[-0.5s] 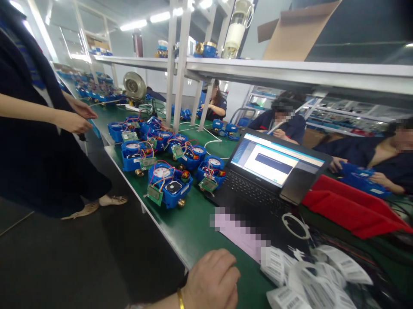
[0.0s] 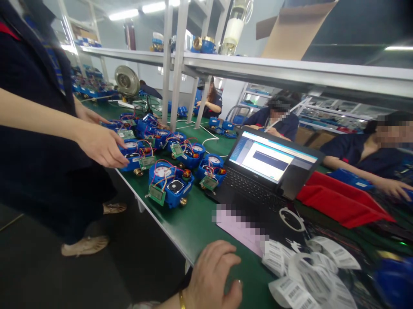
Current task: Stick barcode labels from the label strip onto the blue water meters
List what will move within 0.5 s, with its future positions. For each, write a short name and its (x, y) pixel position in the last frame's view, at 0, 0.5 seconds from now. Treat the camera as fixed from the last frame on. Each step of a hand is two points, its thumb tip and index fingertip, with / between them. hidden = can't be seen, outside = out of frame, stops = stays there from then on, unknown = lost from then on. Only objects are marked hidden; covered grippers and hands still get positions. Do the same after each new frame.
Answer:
left hand: (232, 282)/(238, 265) (192, 286)/(185, 224)

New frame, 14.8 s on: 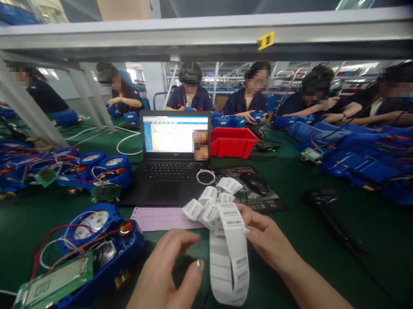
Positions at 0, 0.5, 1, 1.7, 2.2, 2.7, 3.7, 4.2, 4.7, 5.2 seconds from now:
white barcode label strip: (223, 227) (230, 221) (216, 218) (210, 216) (210, 219) (210, 218) (224, 218) (228, 221) (236, 212) (234, 209)
left hand: (202, 253)/(202, 235) (202, 211)/(210, 213) (193, 197)/(203, 197) (184, 202)/(184, 203) (181, 204)/(183, 205) (190, 205)/(185, 200) (216, 214)/(214, 200) (217, 215)/(211, 207) (227, 231)/(236, 233) (227, 233)/(240, 237)
right hand: (241, 228)/(241, 236) (247, 233)/(246, 239) (239, 259)/(248, 264) (238, 217)/(234, 208) (234, 222)/(226, 208) (235, 218)/(227, 211) (241, 231)/(228, 216) (243, 214)/(234, 197) (249, 203)/(244, 191) (249, 203)/(244, 189)

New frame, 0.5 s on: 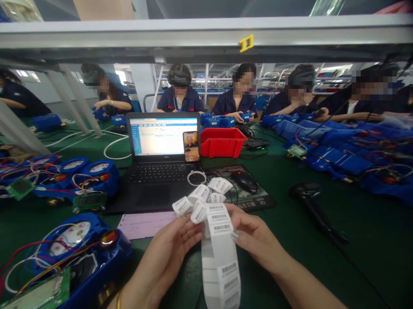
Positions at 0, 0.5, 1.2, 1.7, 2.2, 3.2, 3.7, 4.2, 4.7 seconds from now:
white barcode label strip: (214, 225) (200, 222) (196, 220) (197, 223) (197, 222) (211, 221) (215, 223) (222, 214) (220, 211)
left hand: (190, 215)/(198, 216) (181, 201)/(191, 200) (171, 207)/(172, 208) (169, 209)/(171, 210) (177, 209)/(174, 204) (205, 217)/(203, 202) (205, 218)/(200, 210) (216, 233)/(224, 235) (216, 236)/(228, 238)
right hand: (233, 235)/(232, 241) (224, 263)/(234, 267) (226, 218)/(224, 209) (223, 224)/(215, 210) (224, 219)/(216, 213) (230, 232)/(216, 218) (230, 215)/(223, 198) (236, 203)/(232, 191) (236, 203)/(232, 189)

